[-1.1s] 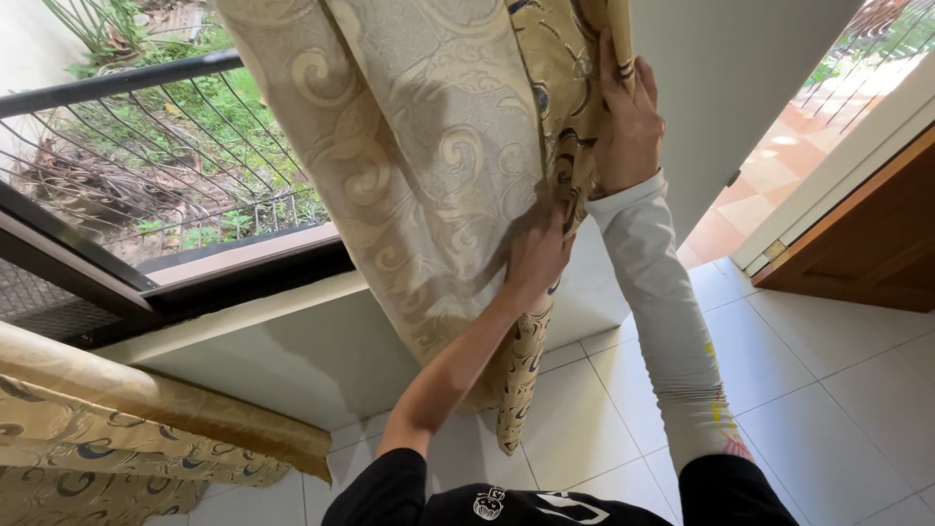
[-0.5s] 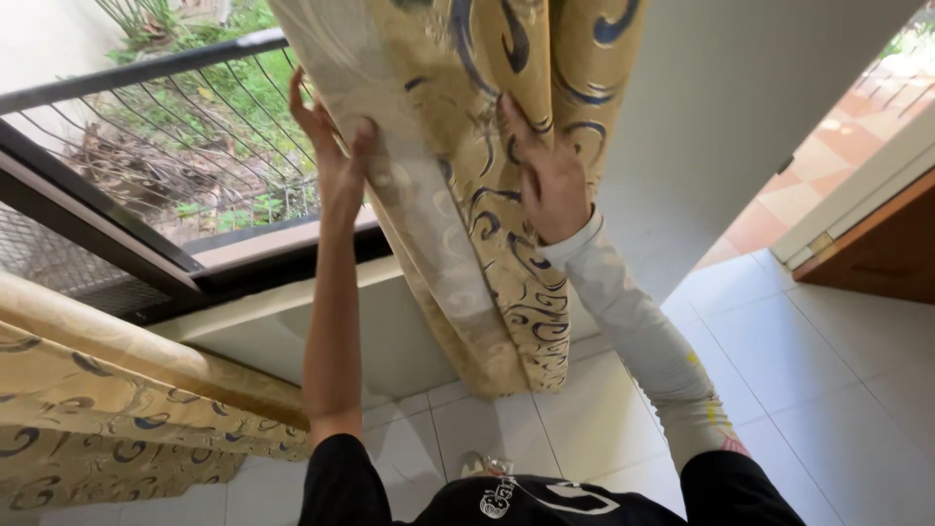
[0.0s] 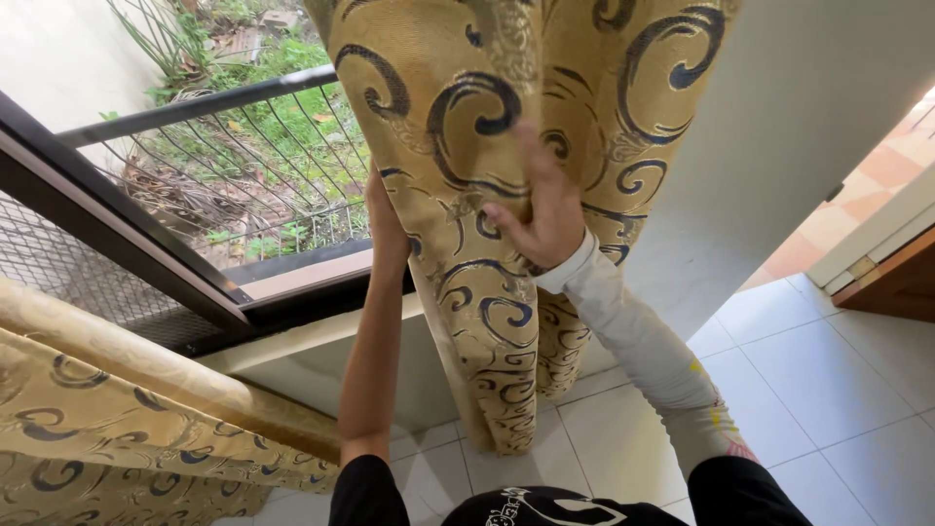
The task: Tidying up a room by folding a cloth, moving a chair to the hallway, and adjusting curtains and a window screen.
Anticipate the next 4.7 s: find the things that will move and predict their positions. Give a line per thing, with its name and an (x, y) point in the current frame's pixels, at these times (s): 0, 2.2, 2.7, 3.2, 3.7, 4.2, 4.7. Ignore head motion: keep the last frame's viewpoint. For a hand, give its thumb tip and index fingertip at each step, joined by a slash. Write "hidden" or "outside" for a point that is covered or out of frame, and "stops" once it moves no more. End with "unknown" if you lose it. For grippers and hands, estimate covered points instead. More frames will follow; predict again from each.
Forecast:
gold swirl-patterned curtain: (504, 183) (732, 177) (805, 170) (787, 193) (731, 185) (631, 181) (605, 279)
left hand: (400, 162)/(380, 130) outside unknown
right hand: (492, 202)/(542, 126) (848, 19)/outside (912, 9)/outside (897, 43)/(887, 18) (816, 135)/(827, 109) (790, 393)/(810, 365) outside

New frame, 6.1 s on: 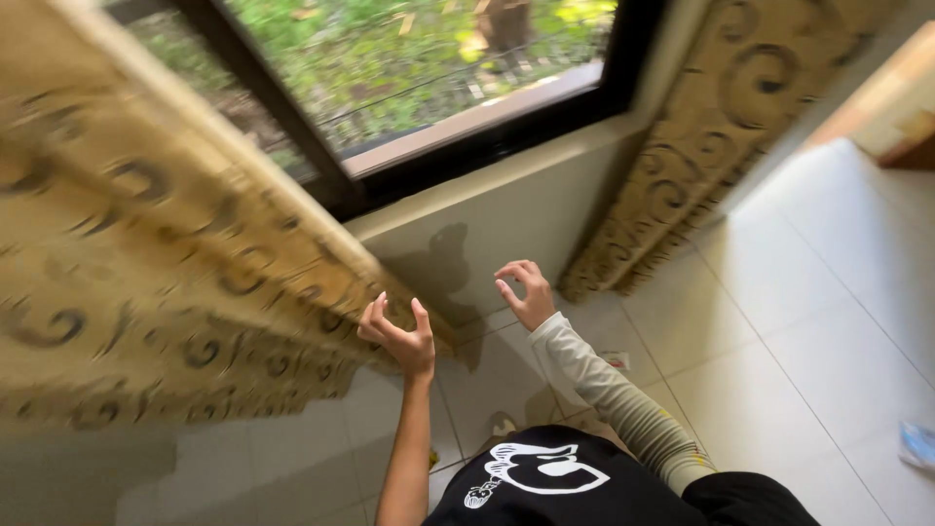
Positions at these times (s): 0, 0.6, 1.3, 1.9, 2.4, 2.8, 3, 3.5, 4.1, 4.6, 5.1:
gold swirl-patterned curtain: (175, 263) (108, 300) (21, 383) outside outside outside outside outside outside outside outside
left hand: (416, 301)/(385, 295) (311, 287)/(291, 289) (174, 356)/(170, 353) (24, 418)/(37, 414) outside outside outside outside outside (28, 450)/(55, 440) (74, 478)/(90, 471)
right hand: (500, 282)/(504, 279) (241, 289)/(211, 197) outside outside outside outside outside outside outside outside outside

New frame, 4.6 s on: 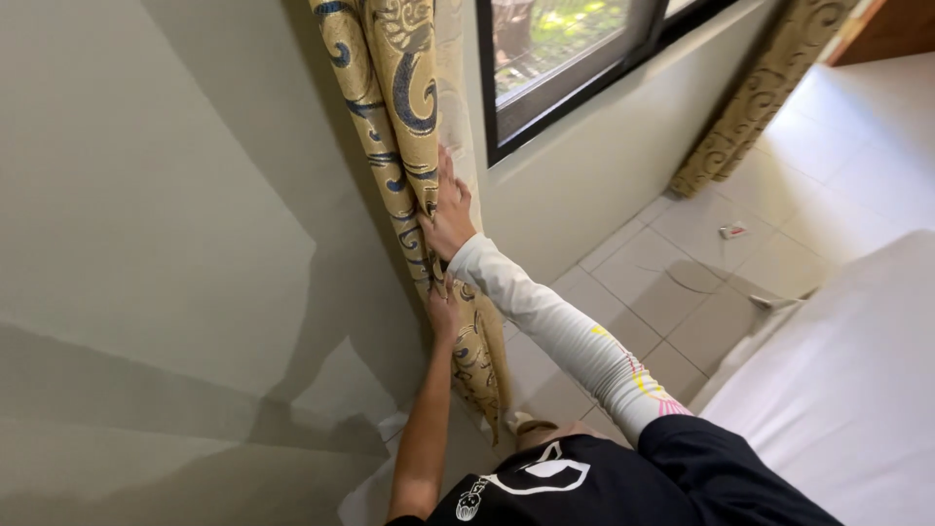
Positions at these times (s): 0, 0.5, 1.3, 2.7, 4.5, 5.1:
gold swirl-patterned curtain: (427, 197) (455, 166) outside stops
black-framed sliding glass window pane: (687, 7) (687, 7) (687, 7) (687, 7) (687, 7) outside
left hand: (452, 276)/(449, 281) (478, 309)/(473, 314) (572, 317)/(572, 321) (581, 65)/(583, 59) (655, 7)/outside (661, 4)/outside
right hand: (419, 208)/(436, 150) (488, 303)/(509, 252) (675, 306)/(690, 280) (666, 123)/(665, 121) unknown

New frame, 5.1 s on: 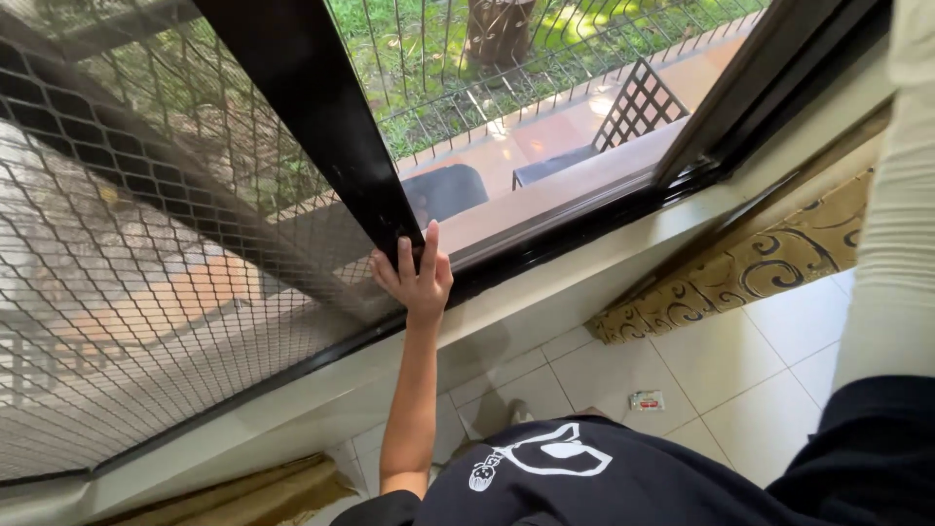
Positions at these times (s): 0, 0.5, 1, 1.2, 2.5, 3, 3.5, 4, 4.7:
black-framed sliding glass window pane: (476, 154) (438, 140) (351, 166) (319, 176) (224, 233) (228, 231) (228, 230) (261, 223) (261, 223)
left hand: (430, 248)/(435, 230) (431, 243)/(435, 224) (427, 249)/(435, 223) (426, 251)/(434, 224) (424, 257)/(421, 231) (429, 246)/(429, 233) (438, 245)/(434, 234) (447, 261)/(442, 251) (584, 360)/(603, 357)

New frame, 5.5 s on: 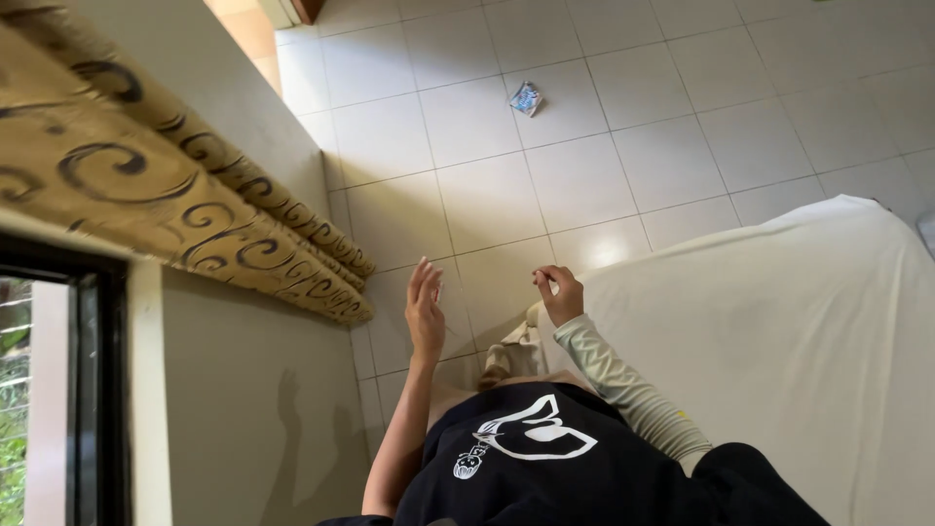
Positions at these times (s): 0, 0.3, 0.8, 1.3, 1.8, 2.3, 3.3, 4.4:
left hand: (428, 290)/(440, 271) (445, 248)/(454, 225) (481, 101)/(487, 85) outside outside outside outside outside
right hand: (538, 274)/(535, 274) (558, 251)/(553, 246) (585, 135)/(580, 128) (635, 69)/(633, 61) outside outside outside outside

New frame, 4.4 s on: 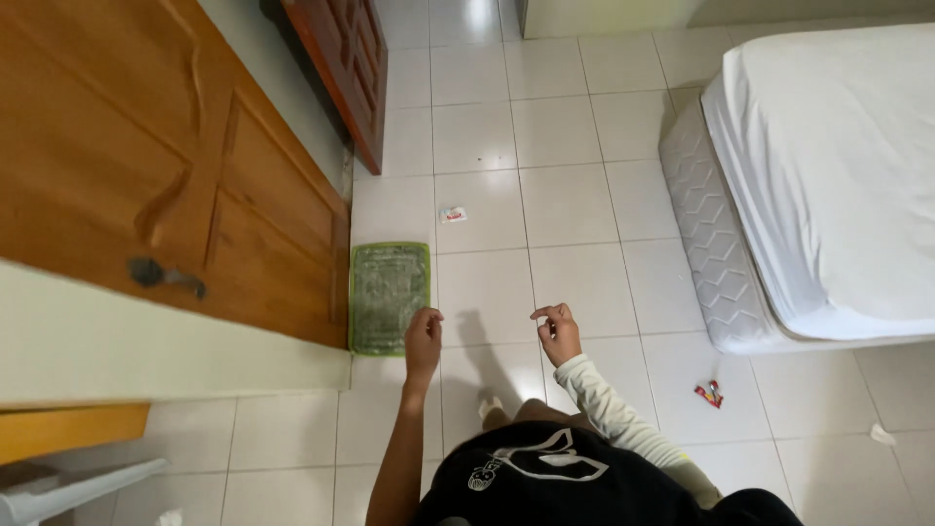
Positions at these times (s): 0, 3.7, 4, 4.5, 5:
left hand: (438, 319)/(440, 320) outside outside outside outside
right hand: (545, 327)/(533, 318) outside outside outside outside

